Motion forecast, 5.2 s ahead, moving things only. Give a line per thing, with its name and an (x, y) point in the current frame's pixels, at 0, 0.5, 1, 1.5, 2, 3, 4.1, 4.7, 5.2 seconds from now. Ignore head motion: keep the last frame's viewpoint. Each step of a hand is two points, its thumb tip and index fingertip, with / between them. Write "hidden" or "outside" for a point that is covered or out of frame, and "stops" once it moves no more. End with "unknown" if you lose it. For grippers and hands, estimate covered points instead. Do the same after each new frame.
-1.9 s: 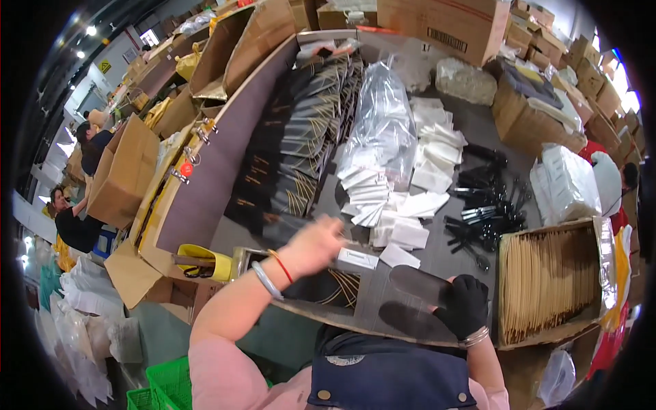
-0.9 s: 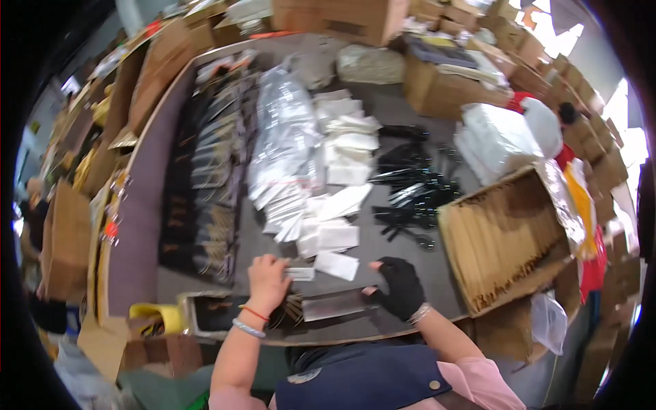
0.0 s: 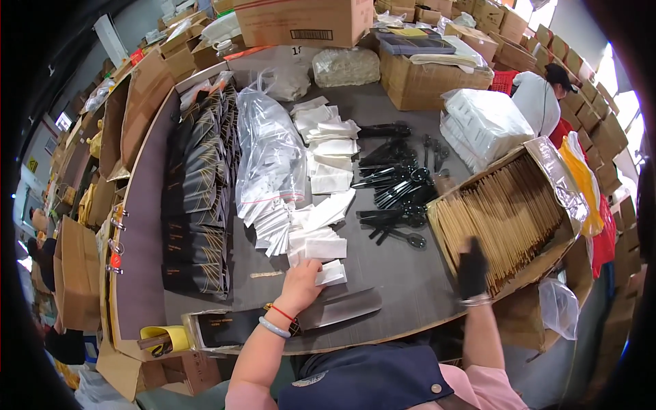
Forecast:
curved metal scoop: (343, 307) (343, 307) (343, 307) (343, 307) (346, 305) (304, 313) (330, 304) stops
black and gold cutlery sleeve: (244, 326) (252, 323) (250, 323) (261, 321) (260, 319) (195, 278) stops
pair of wooden chopsticks: hidden (411, 230) (337, 299) (332, 316) hidden hidden hidden hidden hidden
pair of wooden chopsticks: hidden hidden hidden hidden hidden hidden hidden (523, 206) (376, 202)
small white printed packet: (327, 274) (332, 311) (318, 318) hidden hidden hidden hidden hidden hidden
folded white napkin: (333, 277) (335, 308) (323, 312) hidden hidden hidden hidden hidden hidden
small white printed packet: hidden hidden hidden hidden hidden hidden (281, 267) (322, 254) (324, 264)
black plastic spoon: hidden hidden (344, 306) (330, 307) hidden hidden hidden hidden hidden
left hand: (323, 285)/(319, 270) (325, 332)/(326, 314) (313, 344)/(311, 321) (322, 333)/(317, 302) (312, 325)/(319, 312) (304, 303)/(278, 277) (281, 280)/(272, 264) (322, 259)/(328, 246) (318, 267)/(320, 262)
right hand: (461, 252)/(469, 239) (431, 254)/(433, 250) (364, 305)/(364, 293) (357, 314)/(354, 307) (357, 321)/(356, 293) (323, 326)/(317, 296) (494, 256)/(503, 247) (513, 253)/(520, 246) (403, 220)/(405, 212)

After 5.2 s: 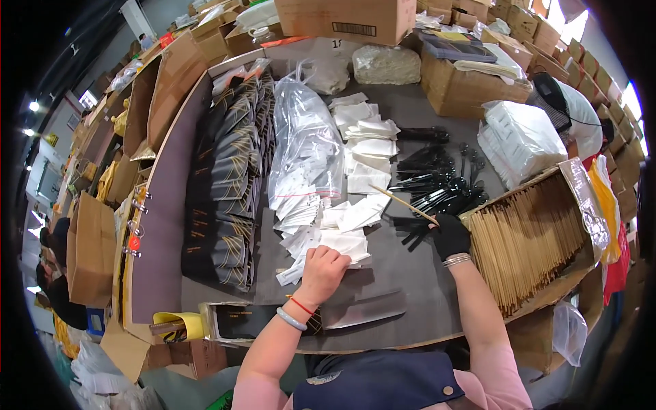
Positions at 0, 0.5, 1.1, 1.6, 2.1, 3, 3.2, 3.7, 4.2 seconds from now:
curved metal scoop: (363, 310) (363, 310) (363, 310) (363, 310) (361, 305) (364, 311) (342, 312) (364, 308) (364, 308)
black and gold cutlery sleeve: (261, 321) (269, 320) (270, 320) (278, 321) (293, 318) (216, 270) stops
pair of wooden chopsticks: (406, 205) (386, 269) (377, 291) (355, 314) hidden hidden hidden hidden hidden
small white printed packet: (351, 264) (360, 313) (354, 316) (351, 321) hidden hidden hidden hidden hidden
folded white napkin: (357, 258) (363, 306) (356, 309) (351, 305) hidden hidden hidden hidden hidden
small white printed packet: hidden hidden hidden hidden hidden hidden hidden (309, 275) (345, 270)
black plastic spoon: hidden (382, 281) (371, 300) (361, 304) hidden hidden hidden hidden hidden
left hand: (344, 267)/(347, 262) (350, 327)/(351, 309) (334, 338)/(331, 313) (339, 331)/(330, 305) (349, 323)/(358, 300) (328, 317)/(297, 290) (323, 309)/(298, 284) (309, 283)/(306, 279) (342, 278)/(337, 267)
right hand: (432, 226)/(434, 218) (404, 278)/(407, 273) (412, 299)/(406, 289) (390, 308)/(383, 305) (365, 322)/(369, 300) (378, 326)/(379, 296) (346, 331)/(344, 302) (521, 265)/(529, 259) (522, 269)/(528, 262)

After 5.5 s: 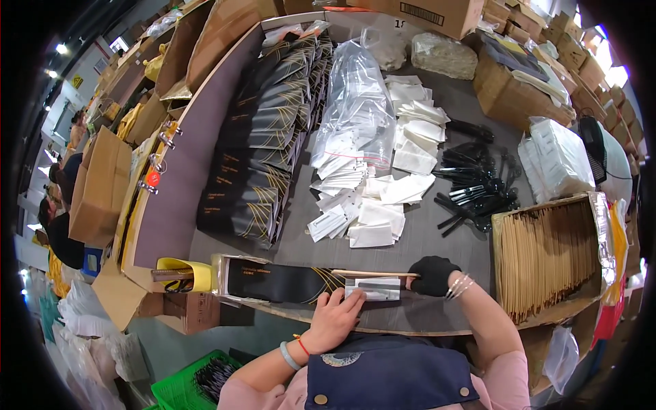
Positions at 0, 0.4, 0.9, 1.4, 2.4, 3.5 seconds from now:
black and gold cutlery sleeve: (286, 283) (284, 284) (306, 286) (278, 265) (234, 234) (234, 234)
pair of wooden chopsticks: (375, 274) (377, 281) (378, 291) hidden hidden hidden
left hand: (354, 321)/(362, 296) (343, 315)/(346, 285) (364, 305)/(370, 272) (333, 280)/(344, 273) (348, 292)/(324, 258) (363, 247)/(362, 235)
right hand: (409, 285)/(410, 284) (415, 289)/(410, 277) (399, 295)/(403, 288) (409, 298)/(421, 271) (399, 312)/(406, 283) (530, 280)/(533, 277)

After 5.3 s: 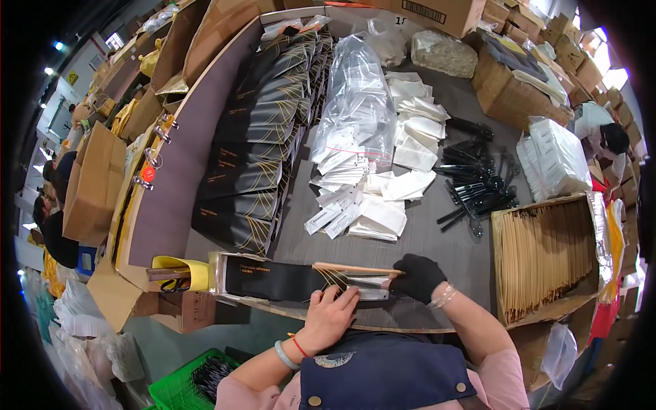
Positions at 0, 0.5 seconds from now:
black and gold cutlery sleeve: (285, 281) (303, 282)
pair of wooden chopsticks: (359, 270) (377, 292)
left hand: (352, 317)/(358, 296) (360, 309)/(367, 275)

